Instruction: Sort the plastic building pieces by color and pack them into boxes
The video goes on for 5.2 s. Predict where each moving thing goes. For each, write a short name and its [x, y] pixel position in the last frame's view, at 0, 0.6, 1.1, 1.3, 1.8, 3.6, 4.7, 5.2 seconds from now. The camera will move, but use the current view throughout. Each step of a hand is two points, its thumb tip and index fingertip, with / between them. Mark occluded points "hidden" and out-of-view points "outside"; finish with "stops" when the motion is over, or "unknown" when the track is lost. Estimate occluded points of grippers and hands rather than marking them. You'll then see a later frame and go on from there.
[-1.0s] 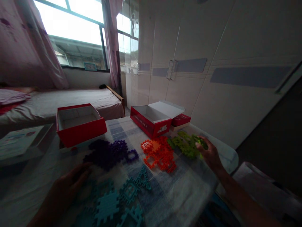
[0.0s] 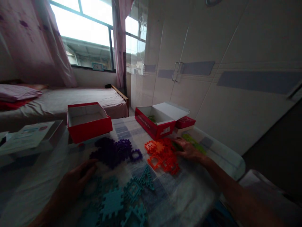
bunch of green building pieces: [179, 144] [186, 144] [184, 147] [184, 147] [188, 141] [153, 120] stops
bunch of green building pieces: hidden hidden hidden hidden hidden hidden [185, 138] [185, 113]
right hand: [174, 153]/[170, 141] [189, 143]/[185, 140] [181, 150]/[181, 146] [181, 149]/[182, 147] [188, 142]/[189, 140] unknown

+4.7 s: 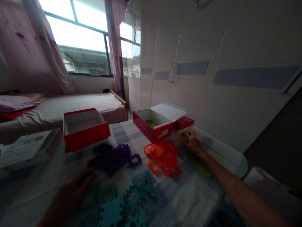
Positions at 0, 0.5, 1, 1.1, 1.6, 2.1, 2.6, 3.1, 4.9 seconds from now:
bunch of green building pieces: [184, 138] [182, 113] [152, 122] [152, 122] [152, 122] [152, 122] [152, 122] hidden hidden
bunch of green building pieces: hidden [195, 154] [195, 154] [195, 154] [193, 152] [193, 145] [200, 138] hidden [151, 122]
bunch of green building pieces: [204, 170] [204, 170] [204, 170] [204, 170] [204, 170] [204, 170] [204, 170] [204, 170] [183, 123]
right hand: [181, 140]/[181, 135] [178, 114]/[182, 108] [181, 135]/[184, 125] [187, 147]/[189, 134] [189, 154]/[188, 145] [191, 149]/[190, 143] [195, 139]/[193, 140] unknown

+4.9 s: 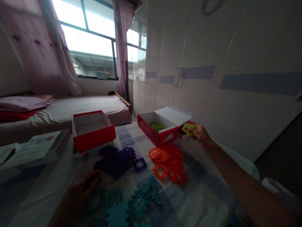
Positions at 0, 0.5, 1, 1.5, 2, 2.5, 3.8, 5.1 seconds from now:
red box with white interior: [93, 131] [93, 131] [93, 131] [93, 131] [93, 131] [93, 131] [91, 129] [225, 159]
bunch of green building pieces: [189, 129] [157, 127] [157, 127] hidden hidden hidden hidden hidden

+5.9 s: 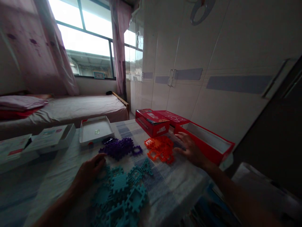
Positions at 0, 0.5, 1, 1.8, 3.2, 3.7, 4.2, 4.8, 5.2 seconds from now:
bunch of orange building pieces: hidden [159, 142] [163, 139] [201, 118] hidden hidden hidden hidden hidden
bunch of orange building pieces: hidden hidden hidden hidden [171, 133] [200, 136] hidden hidden hidden
bunch of orange building pieces: hidden hidden hidden [167, 158] [167, 158] [167, 158] [173, 151] [181, 141] hidden
right hand: [177, 147]/[177, 135] [156, 147]/[156, 140] [162, 141]/[161, 139] [196, 119]/[195, 115] [168, 133]/[170, 130] [194, 122]/[201, 120] unknown

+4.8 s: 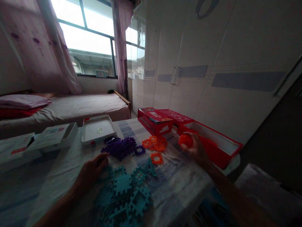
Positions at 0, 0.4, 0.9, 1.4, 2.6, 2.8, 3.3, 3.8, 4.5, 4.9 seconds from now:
bunch of orange building pieces: [159, 146] [159, 146] [158, 153] hidden hidden [207, 134] hidden hidden hidden hidden
bunch of orange building pieces: [150, 144] [150, 144] [150, 144] [150, 144] [150, 144] [150, 144] [149, 144] [148, 144] [193, 121] [211, 138]
right hand: [183, 143]/[184, 133] [189, 132]/[192, 125] [156, 160]/[159, 155] unknown

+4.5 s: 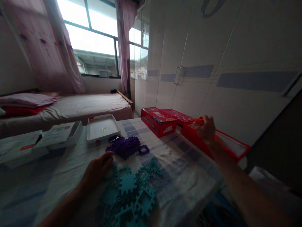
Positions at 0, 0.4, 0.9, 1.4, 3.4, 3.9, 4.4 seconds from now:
white box lid with teal and red top: [103, 128] [103, 128] [103, 128] [99, 128] hidden hidden [181, 130]
bunch of orange building pieces: [198, 122] [217, 140] hidden hidden hidden hidden hidden
left hand: [113, 159]/[114, 155] [113, 158]/[114, 155] [111, 158]/[115, 155] [109, 159]/[115, 159] [111, 159]/[114, 156] [111, 158]/[114, 155] [104, 154]/[109, 150]
right hand: [194, 123]/[197, 120] [188, 129]/[187, 126] [131, 139]/[127, 135] [100, 140]/[102, 140] unknown

